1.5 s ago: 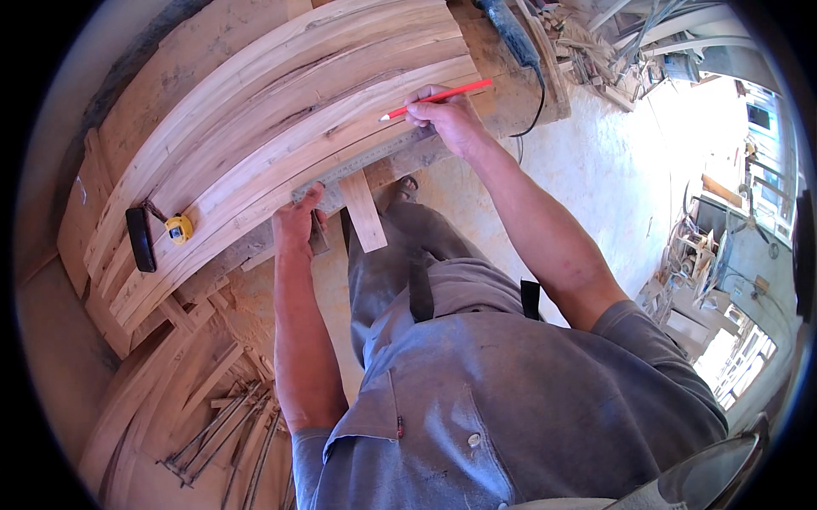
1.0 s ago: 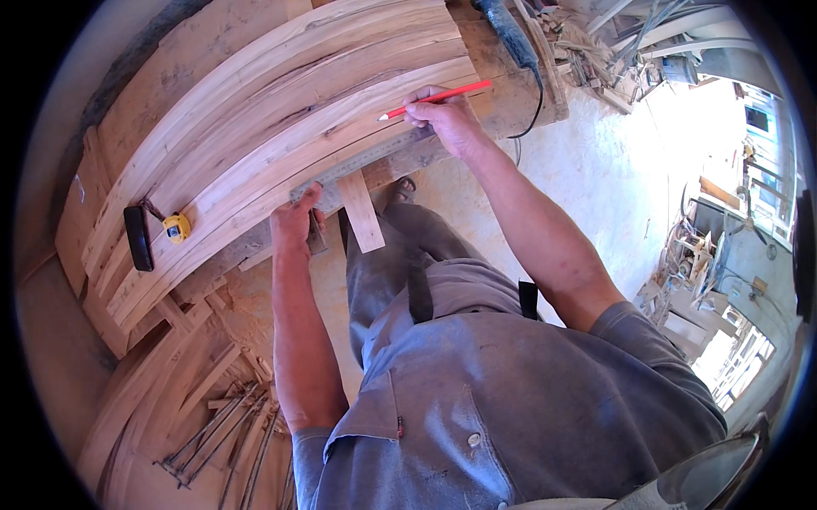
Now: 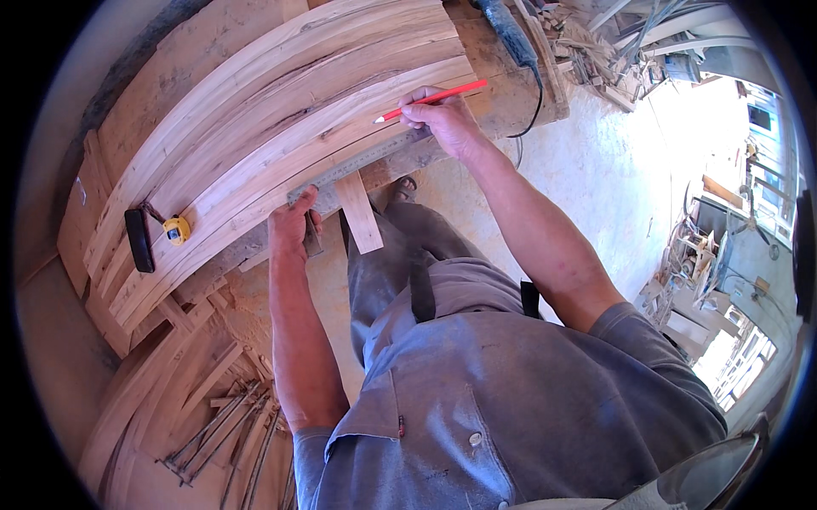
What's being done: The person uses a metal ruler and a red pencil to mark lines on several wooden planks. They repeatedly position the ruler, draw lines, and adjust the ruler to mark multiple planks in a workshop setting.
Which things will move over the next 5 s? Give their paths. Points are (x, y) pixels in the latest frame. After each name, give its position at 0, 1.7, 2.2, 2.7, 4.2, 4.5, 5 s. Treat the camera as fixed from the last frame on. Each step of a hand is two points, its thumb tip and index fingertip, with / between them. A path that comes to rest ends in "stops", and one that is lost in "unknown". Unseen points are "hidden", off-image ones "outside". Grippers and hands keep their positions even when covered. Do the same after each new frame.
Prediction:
red pencil: (431, 99) (430, 102) (420, 113) (417, 115) (415, 114) (419, 111) (434, 139)
right hand: (405, 109)/(404, 106) (404, 111)/(402, 109) (393, 127)/(393, 128) (391, 130)/(390, 127) (389, 128)/(386, 127) (391, 122)/(388, 120) (425, 140)/(416, 127)

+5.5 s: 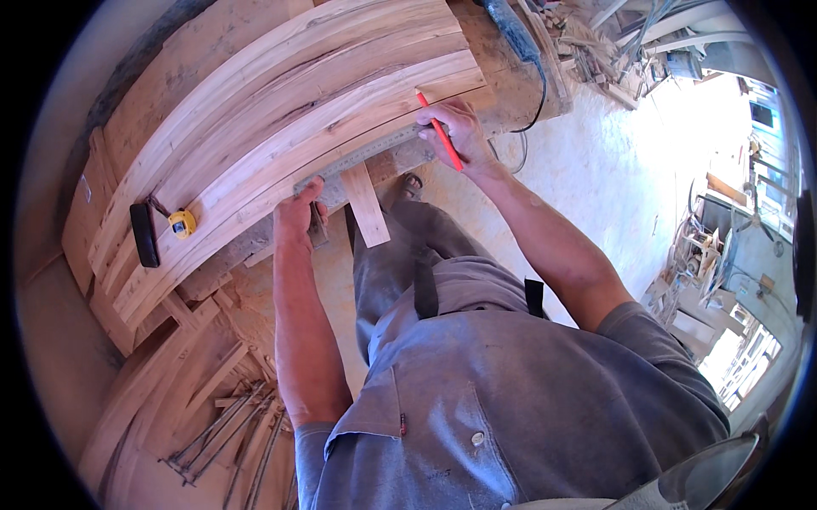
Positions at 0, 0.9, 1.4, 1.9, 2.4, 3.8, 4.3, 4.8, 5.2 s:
metal L-shaped ruler (try square): (360, 156) (359, 156) (360, 156) (359, 154) (359, 153) (344, 99) stops
red pencil: (439, 129) (436, 132) (437, 130) (437, 129) (433, 130) (435, 216) (421, 201) (409, 177) (403, 167)
left hand: (319, 179)/(318, 188) (317, 180)/(316, 191) (318, 181)/(317, 192) (315, 180)/(316, 195) (309, 178)/(311, 198) (358, 181)/(359, 161) stops
right hand: (426, 134)/(424, 120) (422, 136)/(423, 122) (423, 134)/(424, 121) (424, 133)/(424, 121) (424, 132)/(424, 119) (417, 213)/(422, 202) (404, 199)/(403, 183) (397, 171)/(402, 159) (390, 162)/(395, 154)

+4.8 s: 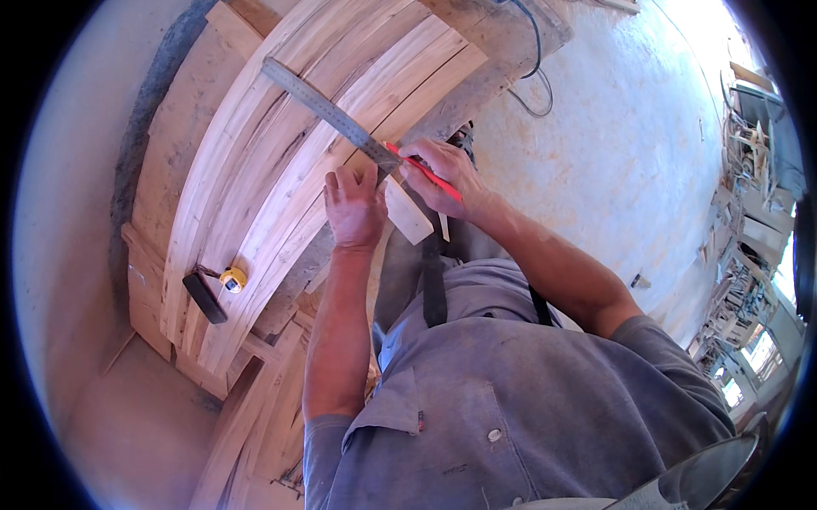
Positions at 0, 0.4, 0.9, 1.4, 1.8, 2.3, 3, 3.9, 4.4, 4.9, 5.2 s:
metal L-shaped ruler (try square): (333, 113) (330, 113) (331, 112) (354, 158) (368, 175) stops
red pencil: (423, 171) (413, 162) (424, 176) (440, 163) (439, 150) (430, 149) (431, 148) (430, 148) (432, 141) stops
left hand: (382, 189)/(375, 168) (381, 189)/(375, 169) (380, 188)/(375, 167) (332, 251)/(331, 244) (335, 250)/(337, 239) (329, 239)/(333, 228) (333, 241)/(335, 228) (333, 243)/(334, 228) (326, 232)/(335, 231) (326, 220)/(338, 227) (326, 218)/(338, 227)
right hand: (409, 169)/(408, 155) (399, 162)/(401, 152) (418, 182)/(427, 182) (415, 158)/(413, 170) (413, 131)/(415, 145) (401, 133)/(408, 147) (402, 135)/(407, 147) (400, 135)/(405, 148) (401, 133)/(409, 144) stops

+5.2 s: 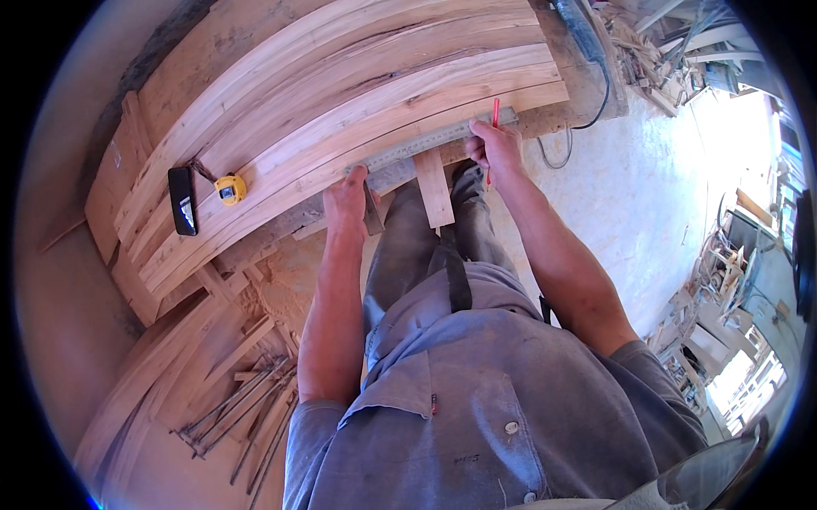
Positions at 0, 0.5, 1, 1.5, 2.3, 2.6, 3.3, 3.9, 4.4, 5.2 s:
metal L-shaped ruler (try square): (426, 142) (427, 141) (426, 141) (455, 158) (420, 322) (431, 332) (427, 318) (418, 354) (441, 351) (546, 273)
red pencil: (493, 143) (494, 144) (493, 142) (490, 167) (461, 332) (460, 351) (463, 346) (451, 366) (465, 369) (575, 271)
left hand: (362, 166)/(368, 180) (364, 160)/(367, 173) (364, 159)/(367, 173) (411, 188)/(404, 197) (452, 310)/(463, 284) (473, 323)/(487, 297) (455, 310)/(458, 283) (466, 321)/(468, 300) (487, 318)/(488, 297) outside
right hand: (471, 122)/(473, 135) (472, 121)/(474, 134) (472, 122)/(472, 136) (495, 132)/(485, 142) (456, 345)/(432, 324) (462, 366)/(441, 351) (466, 366)/(443, 350) (462, 378)/(433, 370) (477, 376)/(453, 363) (558, 285)/(546, 263)

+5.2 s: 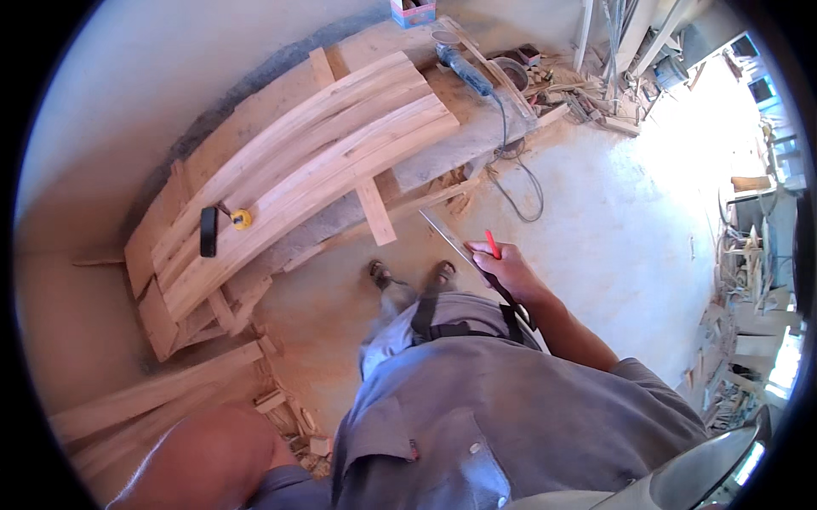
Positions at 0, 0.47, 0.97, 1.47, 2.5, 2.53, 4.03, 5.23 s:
metal L-shaped ruler (try square): (465, 254) (464, 262) (493, 189) (393, 199) (394, 191) (393, 192) (399, 172) (358, 193)
red pencil: (493, 246) (484, 256) (515, 202) (418, 215) (463, 169) (461, 169) (462, 159) (413, 182)
left hand: (252, 318)/(223, 223) (224, 317)/(191, 225) (259, 279)/(245, 212) (346, 225)/(352, 231) (359, 215)/(361, 224) (360, 216)/(362, 224) (364, 197)/(365, 207) (324, 214)/(325, 224)
right hand: (476, 259)/(466, 248) (470, 262)/(473, 273) (496, 192)/(492, 197) (414, 189)/(410, 192) (444, 159)/(447, 164) (444, 158)/(446, 163) (445, 147)/(446, 153) (395, 172)/(397, 178)

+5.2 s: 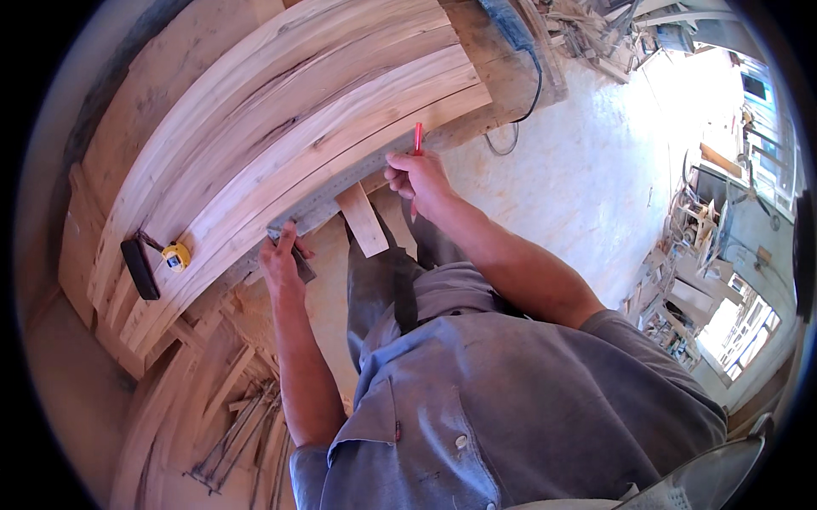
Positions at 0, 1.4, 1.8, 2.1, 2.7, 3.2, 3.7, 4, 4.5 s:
red pencil: (416, 172) (416, 171) (416, 171) (417, 170) (416, 170) (417, 169) (408, 187) (345, 158) (332, 152)
right hand: (389, 154)/(392, 163) (390, 150)/(393, 162) (390, 150)/(392, 163) (390, 149)/(393, 163) (389, 150)/(392, 163) (390, 149)/(393, 164) (390, 155)/(374, 180) (343, 127)/(324, 165) (309, 167)/(315, 167)

